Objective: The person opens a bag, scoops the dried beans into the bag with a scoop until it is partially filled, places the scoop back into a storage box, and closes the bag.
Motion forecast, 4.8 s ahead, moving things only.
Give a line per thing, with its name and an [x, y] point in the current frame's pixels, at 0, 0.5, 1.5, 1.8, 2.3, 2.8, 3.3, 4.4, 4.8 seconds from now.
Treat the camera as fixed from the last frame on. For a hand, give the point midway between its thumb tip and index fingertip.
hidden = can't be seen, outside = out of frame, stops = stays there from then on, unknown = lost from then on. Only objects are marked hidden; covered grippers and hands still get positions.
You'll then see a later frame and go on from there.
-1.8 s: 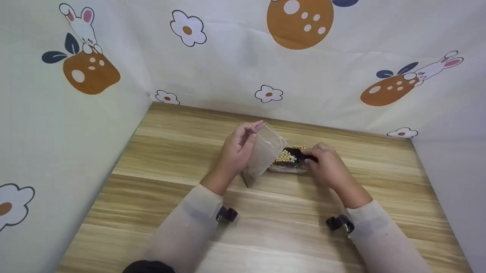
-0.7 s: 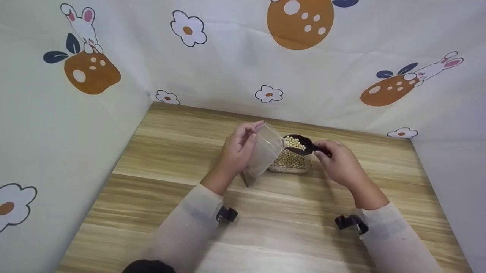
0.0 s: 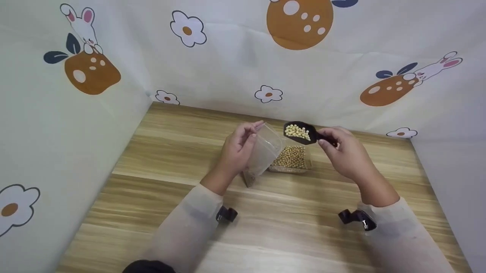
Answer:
black plastic scoop: [304, 133] [291, 134] [286, 133] [286, 132] [307, 127] [311, 145] [306, 150] [294, 158] [291, 158]
right hand: [315, 140] [305, 137] [299, 132] [300, 131] [319, 132] [321, 144] [316, 147] [304, 158] [299, 159]

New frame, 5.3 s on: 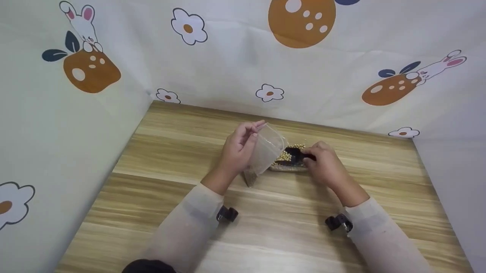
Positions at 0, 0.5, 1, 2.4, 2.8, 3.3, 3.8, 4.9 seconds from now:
black plastic scoop: [293, 156] [297, 152] [299, 145] [291, 132] [290, 131] [290, 130] [310, 120] [307, 152]
right hand: [300, 157] [304, 157] [309, 153] [306, 135] [303, 132] [304, 130] [324, 126] [316, 151]

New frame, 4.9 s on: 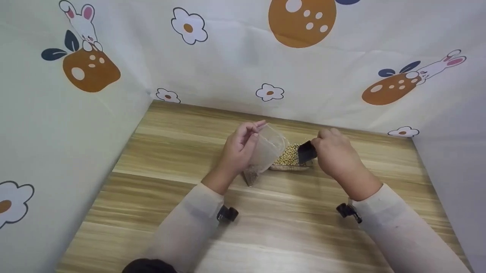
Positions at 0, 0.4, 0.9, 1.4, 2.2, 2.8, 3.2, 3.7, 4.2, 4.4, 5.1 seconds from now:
black plastic scoop: [307, 152] [305, 155] [299, 158] [295, 157] [288, 157] [293, 155] [299, 149] [305, 136] [297, 134] [294, 134] [287, 130]
right hand: [316, 150] [313, 153] [309, 157] [305, 156] [295, 159] [301, 159] [308, 155] [315, 144] [311, 140] [308, 137] [301, 129]

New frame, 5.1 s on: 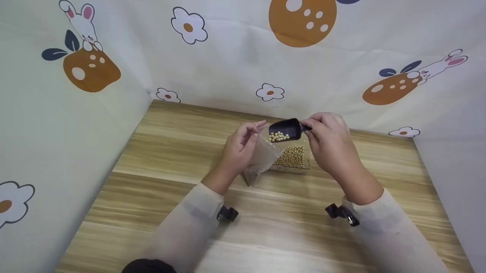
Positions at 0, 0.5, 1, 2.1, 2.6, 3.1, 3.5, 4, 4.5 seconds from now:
black plastic scoop: [287, 130] [289, 129] [309, 128] [294, 156] [287, 158] [287, 157] [291, 157] [296, 150] [304, 136]
right hand: [301, 129] [304, 129] [323, 133] [303, 155] [292, 158] [291, 158] [299, 158] [305, 157] [316, 144]

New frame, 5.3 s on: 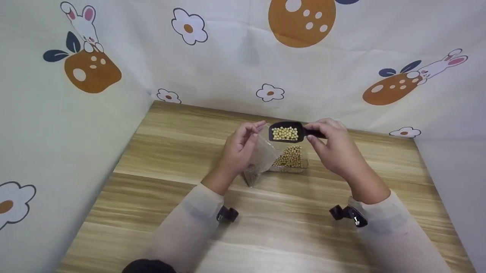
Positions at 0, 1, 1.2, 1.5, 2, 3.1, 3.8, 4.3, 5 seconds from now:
black plastic scoop: [289, 132] [284, 131] [285, 131] [299, 120] [305, 129] [293, 152] [316, 150] stops
left hand: [255, 136] [254, 136] [254, 136] [254, 136] [254, 135] [254, 135] [254, 135] [253, 132] [251, 126]
right hand: [303, 135] [297, 128] [300, 129] [313, 125] [317, 134] [303, 152] [287, 146] [274, 153] [273, 151]

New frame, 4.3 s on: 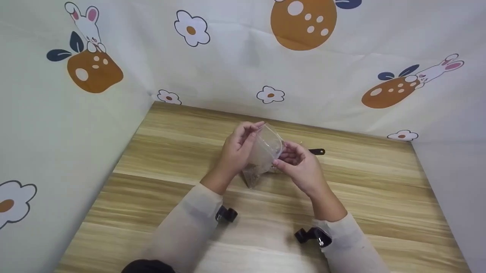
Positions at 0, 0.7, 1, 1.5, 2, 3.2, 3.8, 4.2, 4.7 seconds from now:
left hand: [254, 133] [252, 128] [252, 128] [251, 132] [249, 132] [258, 136] [265, 145] stops
right hand: [274, 155] [273, 153] [277, 149] [287, 145] [292, 141] [285, 148] [277, 149] stops

